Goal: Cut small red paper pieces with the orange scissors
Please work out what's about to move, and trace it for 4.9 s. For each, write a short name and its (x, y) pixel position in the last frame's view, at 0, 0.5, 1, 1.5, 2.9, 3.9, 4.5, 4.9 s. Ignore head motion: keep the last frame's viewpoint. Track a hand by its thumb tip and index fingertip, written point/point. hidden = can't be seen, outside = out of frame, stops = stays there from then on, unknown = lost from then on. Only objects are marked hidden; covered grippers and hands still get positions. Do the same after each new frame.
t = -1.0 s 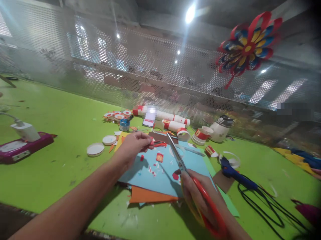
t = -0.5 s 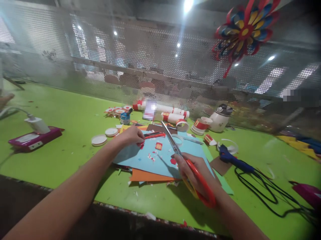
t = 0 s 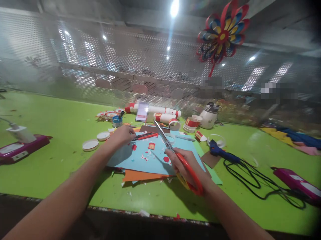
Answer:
orange-handled scissors: (172, 151) (184, 141) (179, 139) (178, 142) (176, 146) (176, 152) stops
red paper square with yellow print and white back: (151, 146) (151, 146) (151, 146) (153, 145) (137, 110) hidden hidden hidden
left hand: (136, 137)/(137, 139) (158, 150)/(159, 152) (151, 144)/(150, 144) (153, 146)/(151, 142) (138, 113)/(136, 113) (135, 138)/(133, 138) (136, 136)/(133, 134) (138, 136)/(135, 135)
right hand: (167, 150)/(174, 165) (177, 137)/(184, 158) (174, 138)/(182, 154) (174, 144)/(182, 156) (170, 152)/(171, 150) (169, 159)/(170, 153) (169, 153)/(172, 151) (169, 154)/(172, 152)

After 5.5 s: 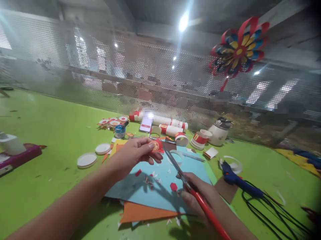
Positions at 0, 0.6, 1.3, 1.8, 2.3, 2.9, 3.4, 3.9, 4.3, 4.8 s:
orange-handled scissors: (186, 183) (184, 186) (184, 186) (184, 187) (189, 175) (190, 177) (189, 179) (187, 179) (185, 183) (191, 172)
red paper square with yellow print and white back: (157, 146) (161, 150) (160, 151) (159, 152) (160, 162) (161, 171) stops
small red paper piece with white back: hidden hidden hidden hidden hidden hidden hidden (159, 144) (156, 142) (165, 157)
left hand: (158, 144)/(158, 151) (163, 147)/(163, 154) (162, 148)/(162, 154) (163, 150)/(161, 155) (150, 142)/(147, 146) (152, 149)/(156, 150) (161, 161)/(160, 154) (161, 148)/(160, 149) (160, 146)/(157, 145) (164, 159)/(166, 159)
right hand: (180, 193)/(181, 191) (184, 193)/(178, 197) (182, 191)/(175, 195) (179, 193)/(174, 192) (186, 180)/(182, 178) (183, 179)/(181, 176) (182, 181)/(181, 185) (183, 185)/(178, 180) (180, 190)/(175, 186) (188, 185)/(183, 179)

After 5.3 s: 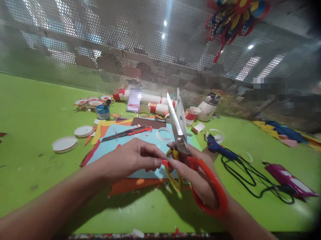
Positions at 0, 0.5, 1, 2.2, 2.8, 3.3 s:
orange-handled scissors: (183, 148) (193, 146) (189, 148) (165, 164) (166, 165) hidden
small red paper piece with white back: (165, 163) (169, 154) (169, 151) (132, 120) (133, 119) (129, 116)
left hand: (164, 164)/(170, 165) (170, 160)/(169, 158) (170, 152)/(170, 159) (133, 119)/(131, 120) (132, 118)/(132, 118) (133, 116)/(133, 118)
right hand: (173, 160)/(169, 147) (177, 158)/(178, 143) (172, 158)/(173, 142) (163, 173)/(157, 168) (161, 173)/(157, 168) unknown

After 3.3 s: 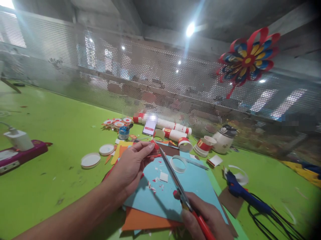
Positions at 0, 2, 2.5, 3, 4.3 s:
small red paper piece with white back: (154, 145) (156, 147) (156, 151) stops

